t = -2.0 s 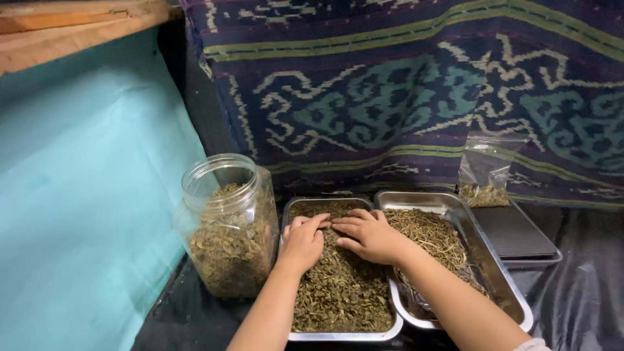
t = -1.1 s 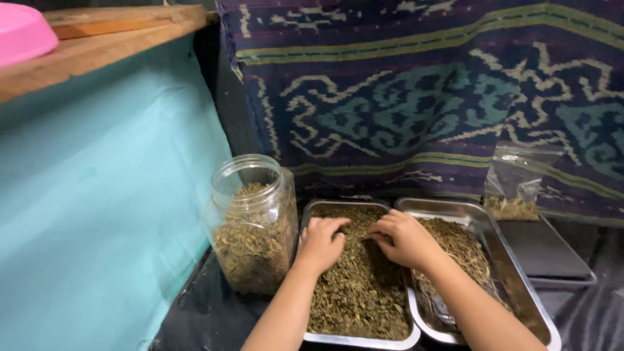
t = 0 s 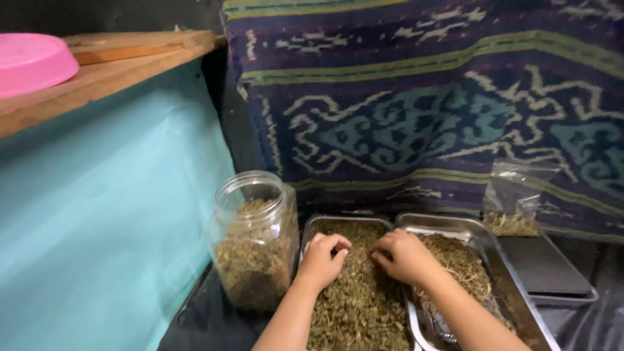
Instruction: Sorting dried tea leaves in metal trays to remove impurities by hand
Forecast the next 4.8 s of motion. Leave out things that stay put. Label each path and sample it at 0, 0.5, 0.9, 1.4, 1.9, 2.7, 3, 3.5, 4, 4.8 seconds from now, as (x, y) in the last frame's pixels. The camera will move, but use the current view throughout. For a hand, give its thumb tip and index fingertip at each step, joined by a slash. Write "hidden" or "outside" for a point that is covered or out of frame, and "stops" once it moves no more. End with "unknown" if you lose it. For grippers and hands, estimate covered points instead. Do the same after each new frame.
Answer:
loose dried green tea leaves: (357, 294) (360, 292) (359, 294) (362, 294) (358, 285) (347, 287) (346, 281) (340, 295) (353, 292) (355, 295)
left hand: (344, 255)/(347, 250) (346, 254)/(350, 249) (348, 253)/(354, 247) (349, 254)/(355, 249) (350, 253)/(355, 248) (335, 241)/(343, 235) (334, 240)/(344, 236) (332, 239)/(340, 233) (334, 240)/(341, 234) (337, 240)/(344, 234)
right hand: (378, 259)/(378, 251) (383, 253)/(382, 251) (384, 255)/(377, 253) (387, 262)/(382, 256) (378, 285)/(360, 262) (362, 277)/(353, 261) (358, 277)/(359, 265) (345, 286)/(343, 281) (368, 269)/(365, 265) (365, 278)/(361, 273)

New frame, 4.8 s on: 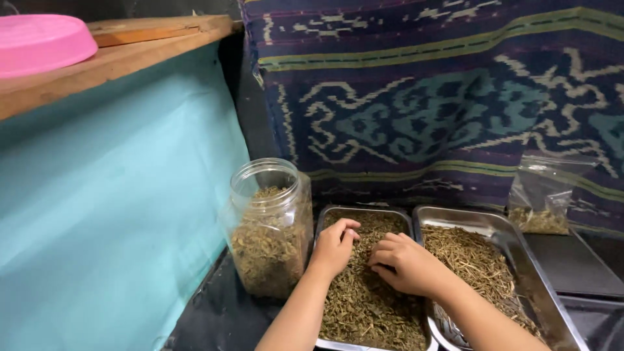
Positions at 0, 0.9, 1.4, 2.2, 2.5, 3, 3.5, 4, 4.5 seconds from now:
loose dried green tea leaves: (367, 288) (367, 275) (363, 245) (366, 280) (364, 280) (370, 287) stops
left hand: (349, 232)/(357, 226) (355, 242)/(359, 239) (349, 238)/(355, 236) (357, 242)/(362, 238) (354, 239)/(359, 237) (358, 244)/(362, 241) stops
right hand: (378, 271)/(373, 266) (385, 255)/(383, 251) (386, 259)/(379, 253) (384, 263)/(379, 256) (373, 268)/(372, 265) (398, 259)/(394, 255) (394, 271)/(400, 269) (385, 255)/(392, 257) (395, 257)/(401, 257)

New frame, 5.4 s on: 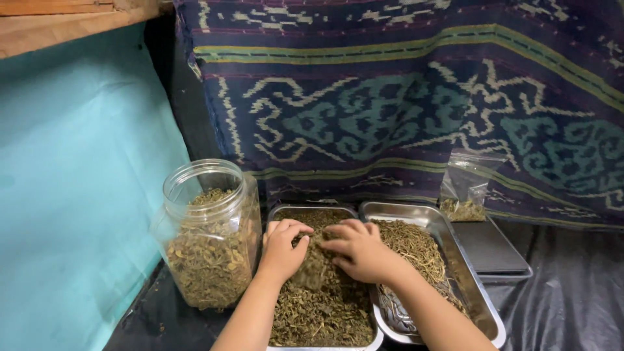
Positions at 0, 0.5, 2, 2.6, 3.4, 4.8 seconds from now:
left hand: (305, 237)/(313, 234) (305, 240)/(309, 235) (304, 236)/(307, 229) (304, 238)/(308, 232) (299, 233)/(303, 225) (309, 241)/(315, 239)
right hand: (335, 260)/(324, 250) (344, 273)/(345, 264) (345, 239)/(346, 231) (388, 219)/(388, 214) (339, 246)/(335, 243) (348, 267)/(350, 265)

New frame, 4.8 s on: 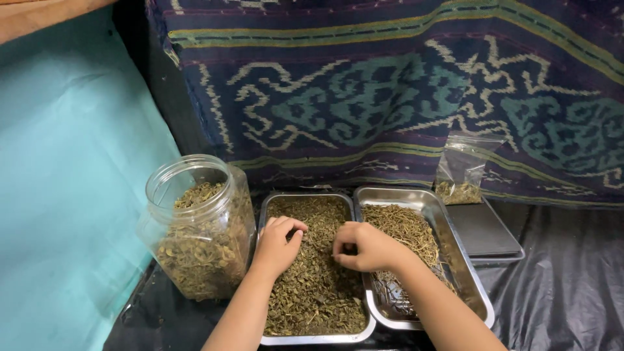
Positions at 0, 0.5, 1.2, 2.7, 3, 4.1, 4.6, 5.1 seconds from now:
left hand: (300, 233)/(306, 231) (300, 235)/(306, 234) (320, 255)/(318, 236) (294, 238)/(294, 223) (302, 235)/(309, 225) (316, 253)/(317, 237) (304, 236)/(304, 224) (301, 234)/(304, 227)
right hand: (338, 260)/(340, 257) (370, 222)/(372, 216) (345, 246)/(348, 242) (342, 249)/(333, 225) (330, 249)/(316, 232) (342, 240)/(337, 237) (346, 238)/(340, 231) (366, 226)/(363, 212)

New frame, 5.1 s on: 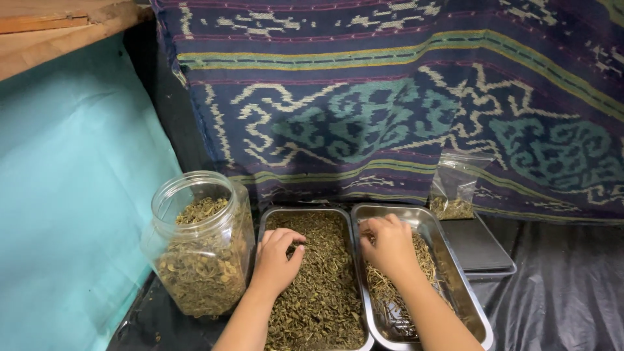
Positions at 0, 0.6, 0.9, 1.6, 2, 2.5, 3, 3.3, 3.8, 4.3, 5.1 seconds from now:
left hand: (301, 249)/(303, 242) (301, 252)/(304, 248) (306, 260)/(310, 254) (306, 263)/(310, 256) (307, 263)/(309, 258) (304, 259)/(307, 255) (304, 263)/(312, 259) (308, 260)/(310, 260) (304, 253)/(308, 251) (287, 260)/(298, 245) (298, 269)/(308, 253)
right hand: (364, 241)/(362, 227) (332, 255)/(327, 251) (347, 242)/(342, 233) (340, 263)/(337, 260) (349, 242)/(344, 240) (335, 268)/(333, 255) (342, 257)/(340, 253) (337, 260)/(337, 254) (339, 263)/(341, 258) (332, 260)/(320, 250) (341, 257)/(336, 254)

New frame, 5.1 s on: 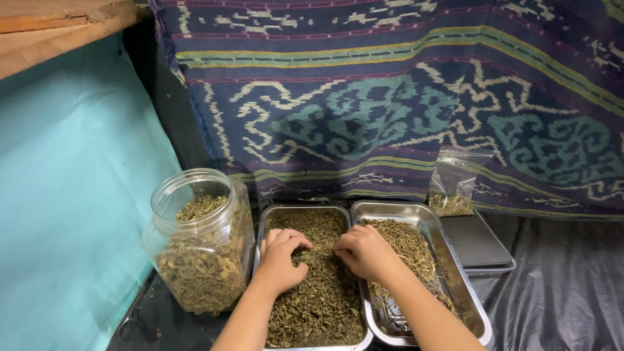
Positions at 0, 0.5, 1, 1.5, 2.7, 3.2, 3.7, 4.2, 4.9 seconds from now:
left hand: (299, 266)/(309, 251) (295, 256)/(303, 249) (303, 253)/(303, 249) (303, 245)/(305, 243) (302, 244)/(304, 242) (307, 242)/(310, 239) (266, 216)/(273, 216) (185, 196)/(177, 178) (297, 255)/(307, 242)
right hand: (341, 255)/(337, 251) (348, 243)/(343, 233) (332, 262)/(326, 248) (332, 255)/(326, 252) (317, 268)/(310, 256) (361, 234)/(359, 233) (339, 264)/(336, 249) (331, 270)/(327, 253) (334, 288)/(327, 242)

